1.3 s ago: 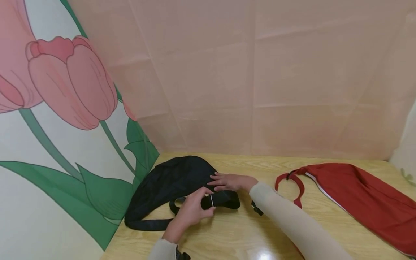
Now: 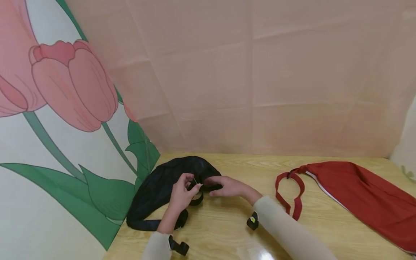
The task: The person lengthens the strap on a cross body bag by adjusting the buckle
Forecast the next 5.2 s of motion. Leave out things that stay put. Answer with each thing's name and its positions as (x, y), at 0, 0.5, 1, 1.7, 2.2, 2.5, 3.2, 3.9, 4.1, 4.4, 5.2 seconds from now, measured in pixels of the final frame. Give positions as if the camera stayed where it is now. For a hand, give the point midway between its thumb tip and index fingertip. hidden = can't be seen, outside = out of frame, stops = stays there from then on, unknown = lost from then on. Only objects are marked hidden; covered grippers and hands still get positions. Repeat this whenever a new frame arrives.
left hand: (205, 181) (202, 180) (199, 181) (199, 179) (197, 178) stops
right hand: (214, 188) (215, 187) (215, 185) (217, 183) (218, 182) stops

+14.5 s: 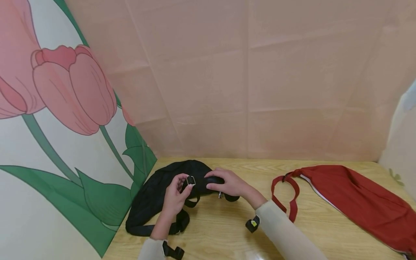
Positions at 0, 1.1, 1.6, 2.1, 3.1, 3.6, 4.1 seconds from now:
left hand: (198, 181) (208, 183) (216, 187) (221, 195) (197, 194) (175, 198) (171, 197)
right hand: (213, 183) (219, 182) (221, 184) (221, 193) (225, 203) (234, 210) (244, 217)

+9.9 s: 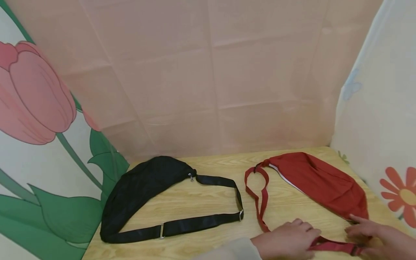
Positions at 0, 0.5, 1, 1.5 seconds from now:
red cross body bag: (317, 182) (319, 182) (313, 181) (306, 180)
left hand: (326, 248) (313, 238) (303, 207) (299, 198)

